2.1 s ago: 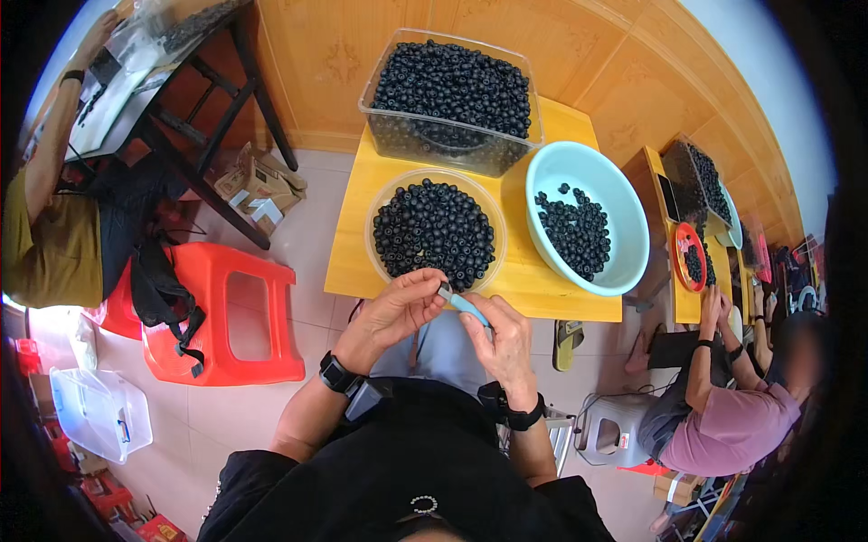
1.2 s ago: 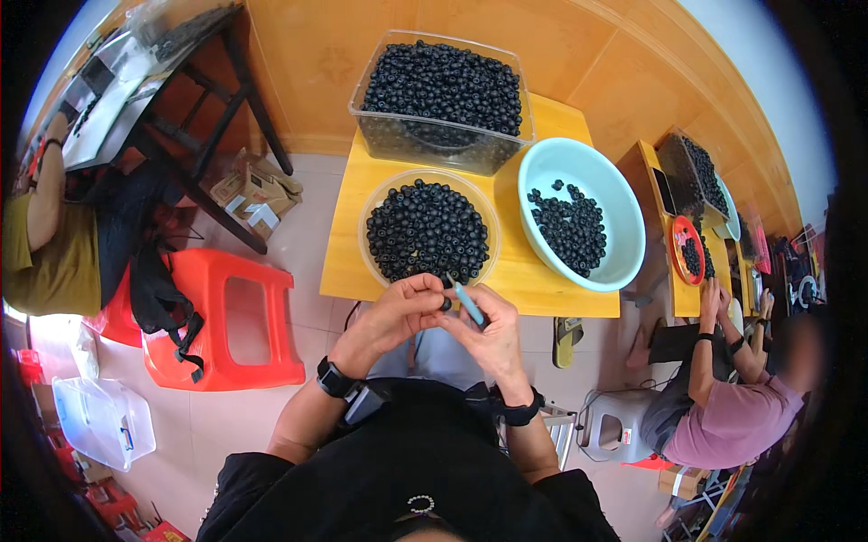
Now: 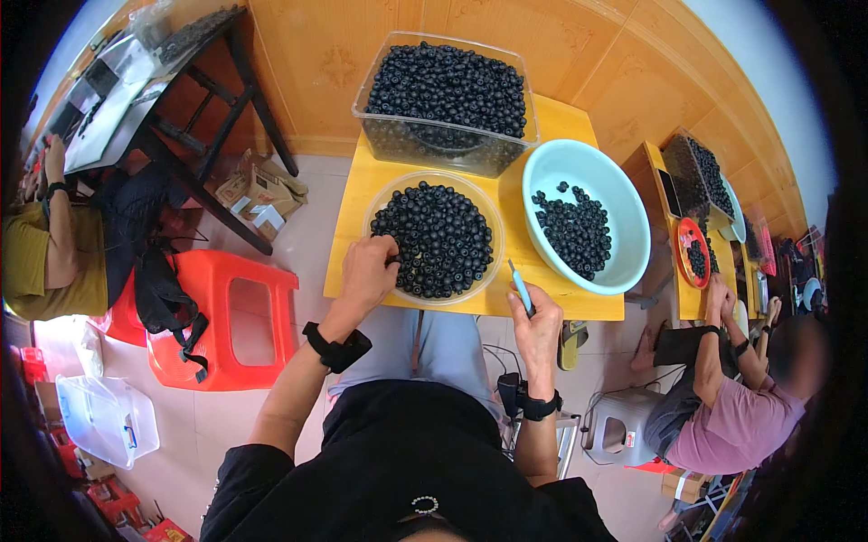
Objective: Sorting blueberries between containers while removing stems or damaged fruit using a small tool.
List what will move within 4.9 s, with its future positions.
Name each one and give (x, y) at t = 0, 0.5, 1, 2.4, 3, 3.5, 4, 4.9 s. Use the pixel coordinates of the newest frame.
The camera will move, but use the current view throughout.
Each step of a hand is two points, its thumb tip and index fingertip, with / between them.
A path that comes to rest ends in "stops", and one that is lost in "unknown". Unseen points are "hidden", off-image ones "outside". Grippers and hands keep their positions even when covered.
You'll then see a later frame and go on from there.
small knife with light blue handle: (521, 287) (498, 302) (466, 306) (470, 297) (479, 310) (603, 256) (526, 288) (464, 299)
small dark berry: hidden (433, 280) (439, 285) (443, 301) (458, 323) hidden hidden hidden
left hand: (393, 264)/(392, 254) (430, 287)/(434, 274) (428, 288)/(443, 269) (434, 299)/(436, 287) (448, 321)/(451, 304) (377, 237)/(377, 228) (381, 247)/(387, 243) (423, 274)/(431, 262)
right hand: (513, 297)/(518, 288) (486, 308)/(491, 301) (466, 315)/(466, 298) (445, 318)/(450, 290) (453, 332)/(458, 320) (581, 260)/(595, 242) (516, 297)/(520, 288) (467, 310)/(466, 294)

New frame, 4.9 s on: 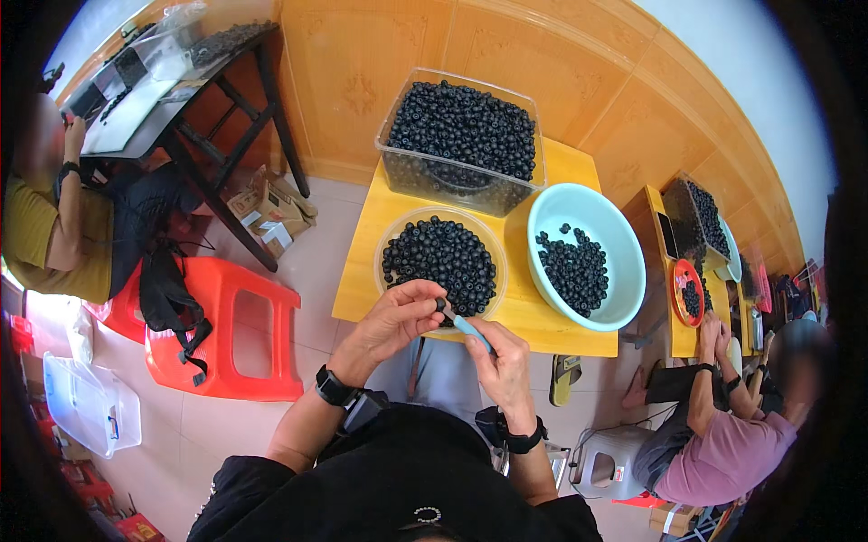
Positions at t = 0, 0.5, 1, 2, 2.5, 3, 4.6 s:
small knife with light blue handle: (467, 327) (461, 323) (457, 326) (480, 322) (602, 282) (542, 317) (455, 326)
small dark berry: (439, 304) (444, 307) (438, 314) (451, 344) hidden hidden hidden
left hand: (430, 301)/(438, 290) (434, 303)/(440, 297) (427, 308)/(428, 305) (446, 340)/(449, 328) (402, 278)/(402, 272) (419, 280)/(417, 269) (423, 306)/(429, 298)
right hand: (469, 337)/(469, 322) (466, 334)/(467, 321) (462, 332)/(461, 317) (451, 341)/(454, 331) (577, 287)/(590, 269) (529, 322)/(533, 314) (455, 336)/(460, 319)

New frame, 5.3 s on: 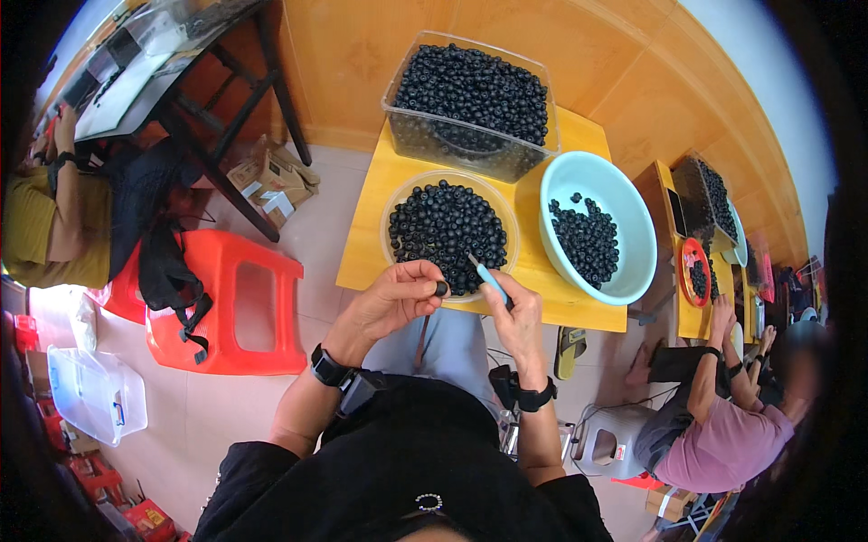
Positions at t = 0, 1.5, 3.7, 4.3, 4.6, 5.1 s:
small knife with light blue handle: (488, 279) (556, 281) (463, 294) (484, 295) (476, 291) (575, 268)
small dark berry: hidden hidden (442, 281) (448, 297) (445, 311) hidden
left hand: (433, 286)/(439, 276) (443, 270)/(437, 262) (433, 277)/(436, 274) (440, 292)/(440, 284) (443, 310)/(442, 295) (423, 276)/(423, 267)
right hand: (485, 288)/(489, 273) (545, 286)/(548, 278) (462, 304)/(467, 290) (457, 312)/(462, 288) (451, 308)/(451, 301) (545, 276)/(548, 269)

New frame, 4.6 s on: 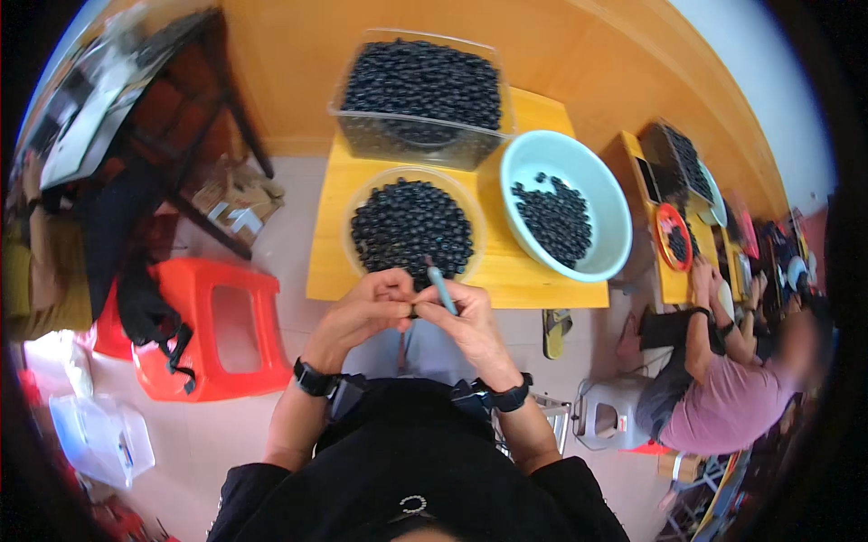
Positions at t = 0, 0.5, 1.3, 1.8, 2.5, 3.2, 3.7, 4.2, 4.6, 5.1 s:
small knife with light blue handle: (441, 287) (541, 250) (511, 279) (472, 286) (440, 302) (464, 270) (437, 301) (491, 275) (580, 221) (491, 282)
small dark berry: hidden hidden hidden (415, 280) (420, 286) (415, 300) hidden hidden hidden hidden
left hand: (409, 312)/(407, 296) (387, 278)/(387, 270) (414, 281)/(413, 269) (408, 277)/(416, 269) (406, 283)/(417, 274) (407, 304)/(414, 297) (411, 311)/(411, 295) (396, 297)/(396, 284) (368, 277)/(368, 272) (401, 286)/(400, 279)
right hand: (418, 309)/(417, 301) (512, 262)/(514, 254) (502, 286)/(506, 279) (471, 297)/(470, 284) (445, 312)/(444, 294) (471, 282)/(469, 269) (417, 320)/(418, 306) (475, 290)/(476, 282) (559, 224)/(565, 210) (481, 291)/(483, 285)

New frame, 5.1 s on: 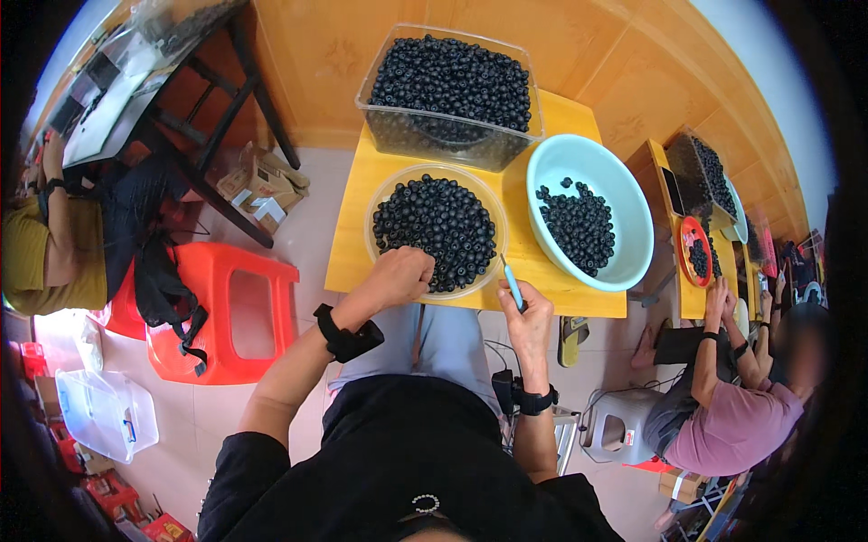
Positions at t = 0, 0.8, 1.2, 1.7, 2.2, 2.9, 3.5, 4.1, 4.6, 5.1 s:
small knife with light blue handle: (513, 285) (495, 294) (464, 299) (458, 300) (456, 290) (476, 289) (471, 297) (605, 238) (524, 283) (508, 291)
small dark berry: hidden (437, 275) (437, 279) (439, 284) (436, 277) (447, 291) (451, 308) hidden hidden hidden
left hand: (423, 282)/(422, 275) (427, 272)/(438, 263) (426, 277)/(436, 267) (426, 279)/(436, 273) (423, 273)/(433, 268) (437, 285)/(443, 274) (444, 303)/(448, 289) (404, 260)/(404, 251) (428, 260)/(433, 250) (436, 263)/(447, 253)
right hand: (502, 293)/(505, 287) (484, 298)/(486, 291) (466, 308)/(466, 294) (459, 311)/(463, 294) (458, 299)/(461, 284) (449, 307)/(454, 286) (450, 315)/(451, 306) (587, 237)/(599, 223) (515, 290)/(518, 284) (496, 300)/(500, 296)

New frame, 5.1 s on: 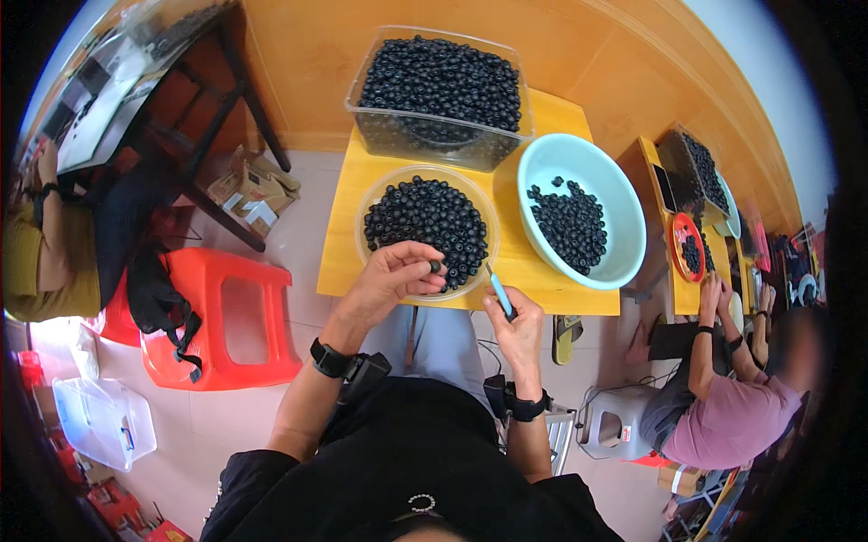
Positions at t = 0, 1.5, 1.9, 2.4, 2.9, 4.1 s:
small knife with light blue handle: (499, 291) (452, 292) (480, 268) (454, 288) (501, 277) (514, 291)
small dark berry: (435, 266) (430, 279) (425, 289) (427, 306) (477, 286) hidden
left hand: (427, 265)/(437, 255) (418, 276)/(425, 271) (415, 290)/(423, 282) (424, 299)/(426, 284) (428, 296)/(427, 286) (442, 280)/(441, 272)
right hand: (488, 301)/(491, 296) (456, 301)/(458, 290) (484, 277)/(483, 273) (429, 308)/(433, 296) (478, 294)/(483, 283) (505, 298)/(509, 293)

